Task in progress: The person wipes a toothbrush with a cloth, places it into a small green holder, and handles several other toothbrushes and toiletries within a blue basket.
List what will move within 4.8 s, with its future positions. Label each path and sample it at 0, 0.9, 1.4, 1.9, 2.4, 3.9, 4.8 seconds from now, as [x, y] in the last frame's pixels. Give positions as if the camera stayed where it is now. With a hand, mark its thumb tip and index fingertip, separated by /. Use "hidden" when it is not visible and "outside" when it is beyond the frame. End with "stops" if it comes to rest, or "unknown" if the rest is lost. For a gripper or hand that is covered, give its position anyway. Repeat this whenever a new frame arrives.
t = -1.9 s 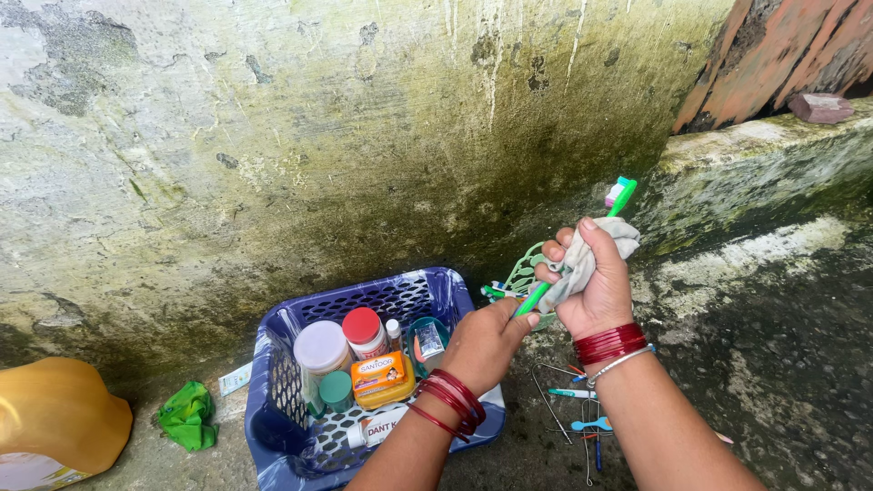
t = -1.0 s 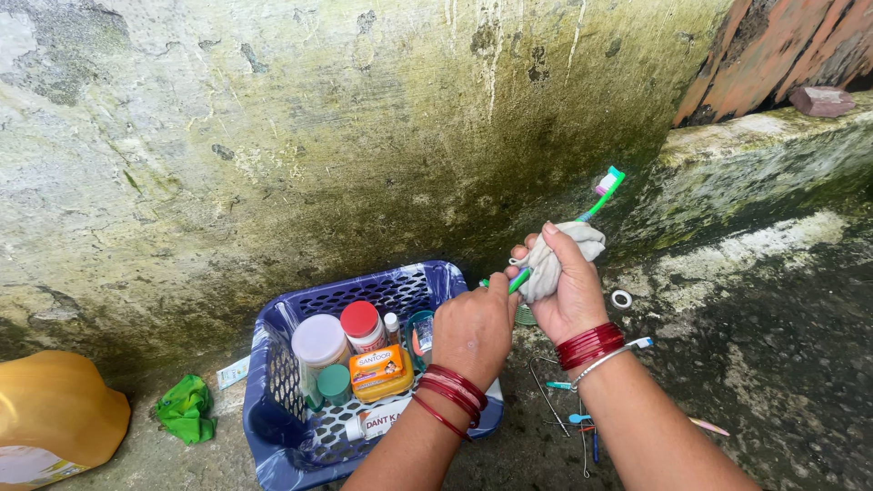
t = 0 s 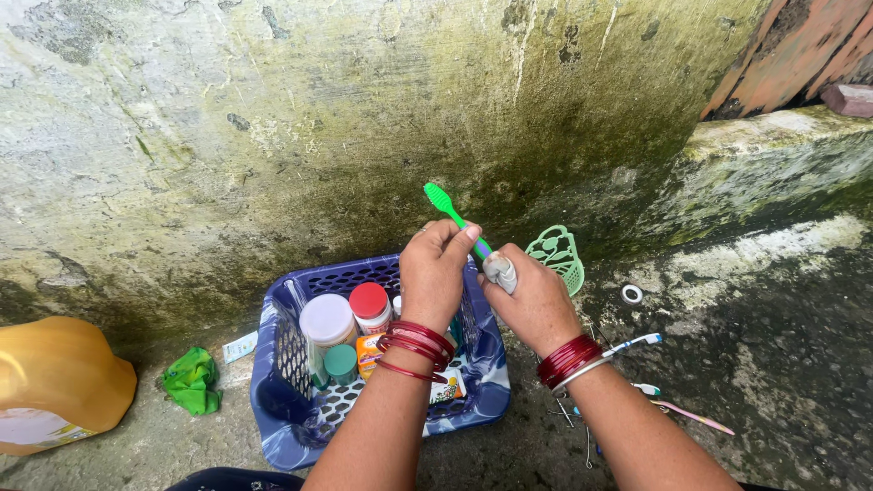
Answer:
green toothbrush: [480, 245] [467, 233] [437, 223] [475, 243] [526, 271] [518, 267] [512, 263]
grey-white cloth: [501, 271] [498, 269] [496, 277] [554, 245] [568, 241] [572, 245] [542, 263]
left hand: [474, 230]/[468, 237] [482, 231]/[480, 244] [451, 221]/[459, 226] [485, 251]/[488, 244] [531, 282]/[538, 273] [522, 279]/[525, 268] [512, 272]/[516, 255]
right hand: [481, 279]/[496, 270] [486, 280]/[497, 267] [486, 289]/[497, 277] [554, 218]/[572, 202] [554, 228]/[586, 204] [565, 217]/[587, 192] [544, 231]/[525, 232]

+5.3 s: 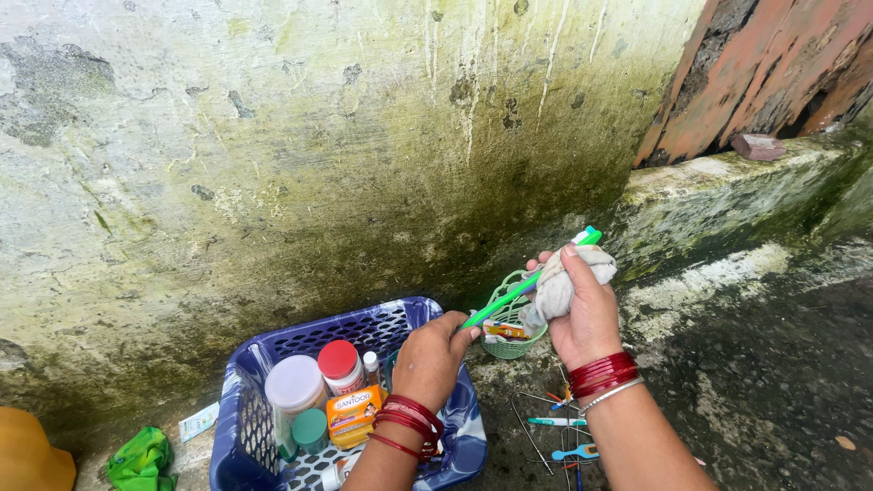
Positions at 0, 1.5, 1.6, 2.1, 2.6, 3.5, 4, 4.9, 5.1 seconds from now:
green toothbrush: [516, 292] [503, 276] [480, 296] [443, 307] [432, 299] [462, 310] [445, 292] [499, 330] [502, 330]
grey-white cloth: [565, 281] [514, 321] [499, 325] [483, 336] [492, 333] [478, 337] [484, 336] [543, 307] [560, 301]
left hand: [473, 329]/[466, 324] [485, 333]/[485, 323] [466, 305]/[471, 301] [444, 283]/[449, 297] [427, 276]/[436, 288] [460, 290]/[469, 297] [429, 276]/[440, 273] [508, 340]/[505, 326] [511, 344]/[508, 328]
right hand: [567, 250]/[559, 248] [490, 309]/[493, 305] [483, 335]/[490, 324] [472, 347]/[483, 337] [485, 343]/[492, 327] [471, 345]/[473, 291] [469, 351]/[474, 309] [526, 281]/[556, 258] [546, 272]/[574, 251]

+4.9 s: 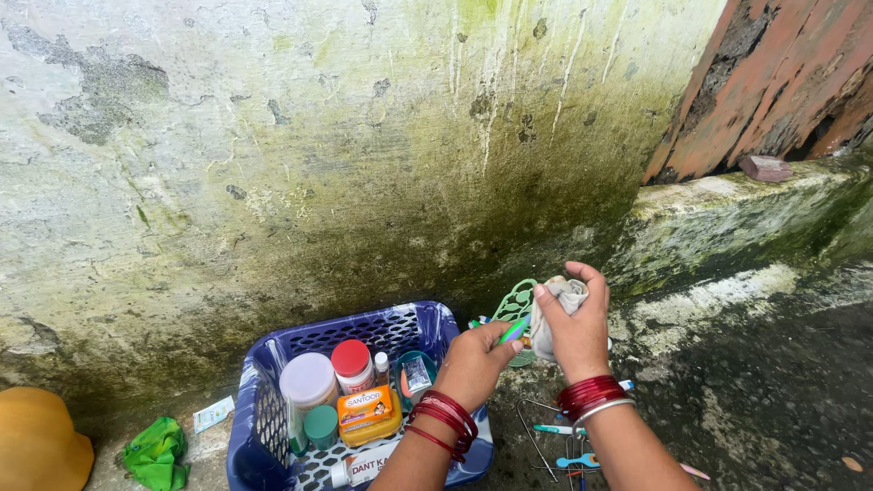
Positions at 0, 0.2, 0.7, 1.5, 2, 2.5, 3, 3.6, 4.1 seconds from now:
green toothbrush: [510, 334] [513, 335] [506, 335] [508, 334] [504, 329] [501, 328] [500, 328] [461, 326] [436, 323]
grey-white cloth: [554, 314] [570, 308] [567, 311] [568, 314] [557, 314] [554, 315] [546, 321] [488, 328] [463, 327]
left hand: [518, 345]/[516, 331] [521, 349]/[519, 333] [515, 346]/[514, 335] [516, 347]/[515, 341] [512, 342]/[512, 332] [509, 340]/[507, 331] [509, 341]/[508, 333] [470, 338]/[470, 329] [443, 333]/[442, 325]
right hand: [538, 288]/[567, 267] [557, 280]/[585, 261] [560, 280]/[587, 262] [566, 279]/[586, 264] [549, 281]/[569, 264] [549, 283]/[564, 268] [539, 290]/[552, 275] [484, 296]/[492, 281] [454, 294]/[458, 281]

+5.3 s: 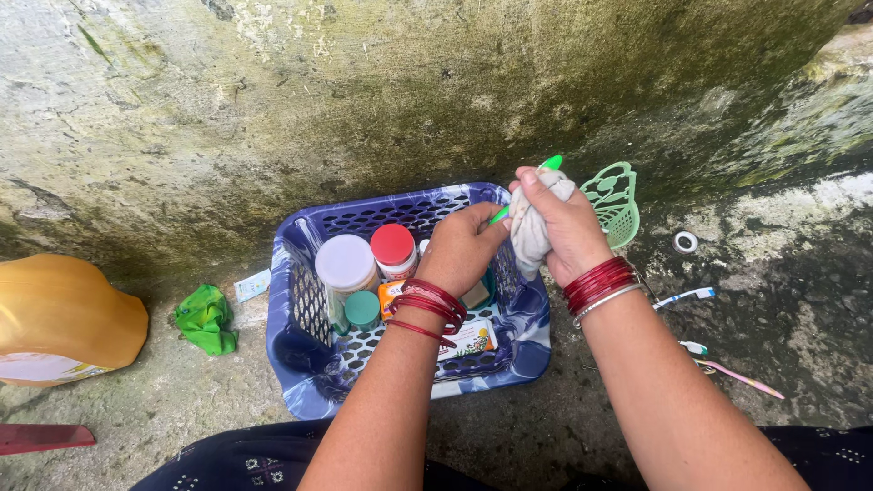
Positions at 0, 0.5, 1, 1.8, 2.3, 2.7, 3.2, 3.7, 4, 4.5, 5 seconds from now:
green toothbrush: [502, 213] [508, 213] [514, 212] [524, 225] [560, 231] [569, 230] [545, 214] [551, 218] [503, 187] [492, 186] [547, 228]
grey-white cloth: [532, 221] [543, 213] [549, 211] [554, 229] [612, 219] [615, 217] [603, 218] [611, 218] [587, 224] [576, 191] [591, 187]
left hand: [510, 223]/[507, 216] [514, 223]/[510, 214] [521, 224]/[515, 218] [532, 234]/[529, 226] [551, 245]/[551, 229] [565, 245]/[564, 227] [538, 228]/[534, 206] [539, 233]/[537, 213] [500, 199]/[497, 180] [489, 178]/[506, 175] [545, 216]/[557, 217]
right hand: [536, 173]/[523, 173] [553, 162]/[530, 167] [566, 160]/[537, 168] [551, 184]/[542, 183] [625, 170]/[610, 174] [629, 169]/[608, 174] [611, 172]/[596, 172] [622, 163]/[606, 168] [589, 180]/[580, 180] [563, 191]/[587, 145] [589, 189]/[594, 156]

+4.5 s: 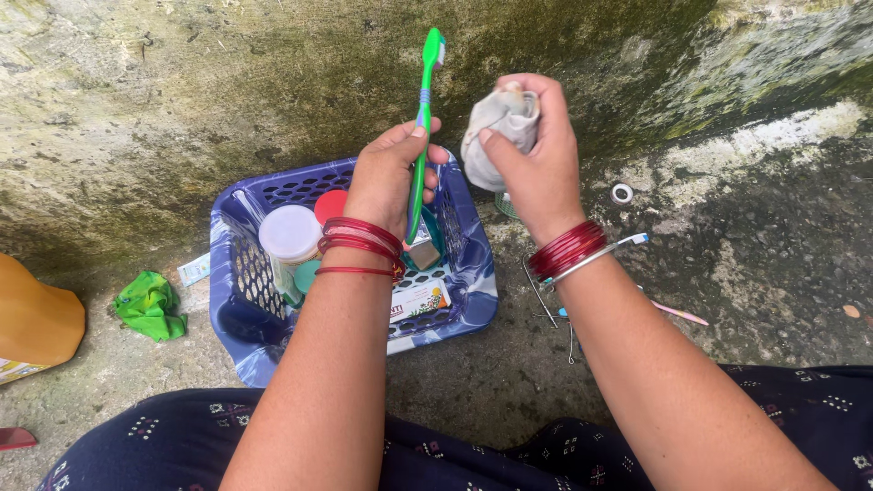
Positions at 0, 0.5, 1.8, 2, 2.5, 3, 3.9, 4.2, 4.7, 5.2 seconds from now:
green toothbrush: [421, 136] [473, 170] [532, 157] [580, 144] [562, 157] [532, 183] stops
grey-white cloth: [498, 134] [513, 130] [590, 163] [621, 162] [585, 165] [579, 182] [623, 255] [588, 278] [601, 298] [584, 257]
white and teal toothbrush: [571, 272] [571, 272] [571, 272] [571, 272] [571, 272] [571, 272] [571, 272] [571, 272] [632, 186] [690, 59]
left hand: [422, 131]/[438, 128] [476, 164]/[490, 166] [494, 193]/[486, 144] [497, 188]/[479, 141] [497, 182]/[478, 145] [487, 176]/[469, 146] [543, 205]/[524, 230] [544, 242]/[538, 238] [564, 240]/[557, 234] [568, 233]/[563, 229]
right hand: [486, 135]/[504, 87] [512, 132]/[512, 99] [586, 125]/[584, 121] [624, 122]/[631, 115] [578, 139]/[586, 132] [578, 157]/[584, 149] [623, 237]/[623, 232] [583, 263]/[575, 264] [563, 293]/[545, 279] [585, 243]/[582, 225]

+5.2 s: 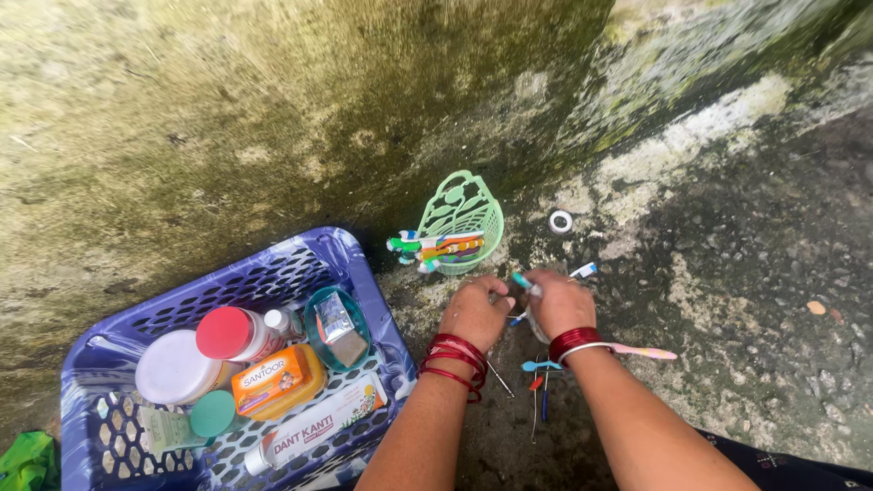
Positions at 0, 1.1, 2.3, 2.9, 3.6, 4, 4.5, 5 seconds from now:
grey-white cloth: [536, 314] [580, 272] [454, 305] [429, 305] [433, 346] [530, 260] [566, 280] [510, 268]
white and teal toothbrush: [532, 288] [541, 248] [400, 311] [388, 305] [357, 240] [389, 280] [422, 309] [414, 311]
left hand: [509, 302]/[504, 294] [468, 308]/[472, 294] [393, 313]/[390, 285] [391, 302]/[384, 279] [383, 263]/[396, 235] [382, 297]/[373, 266] [419, 318]/[409, 300] [424, 314]/[411, 287]
right hand: [534, 297]/[528, 275] [615, 203]/[602, 178] [437, 330]/[425, 278] [407, 314]/[410, 276] [404, 322]/[402, 312] [511, 220]/[529, 195] [564, 232]/[569, 227] [497, 247]/[506, 234]

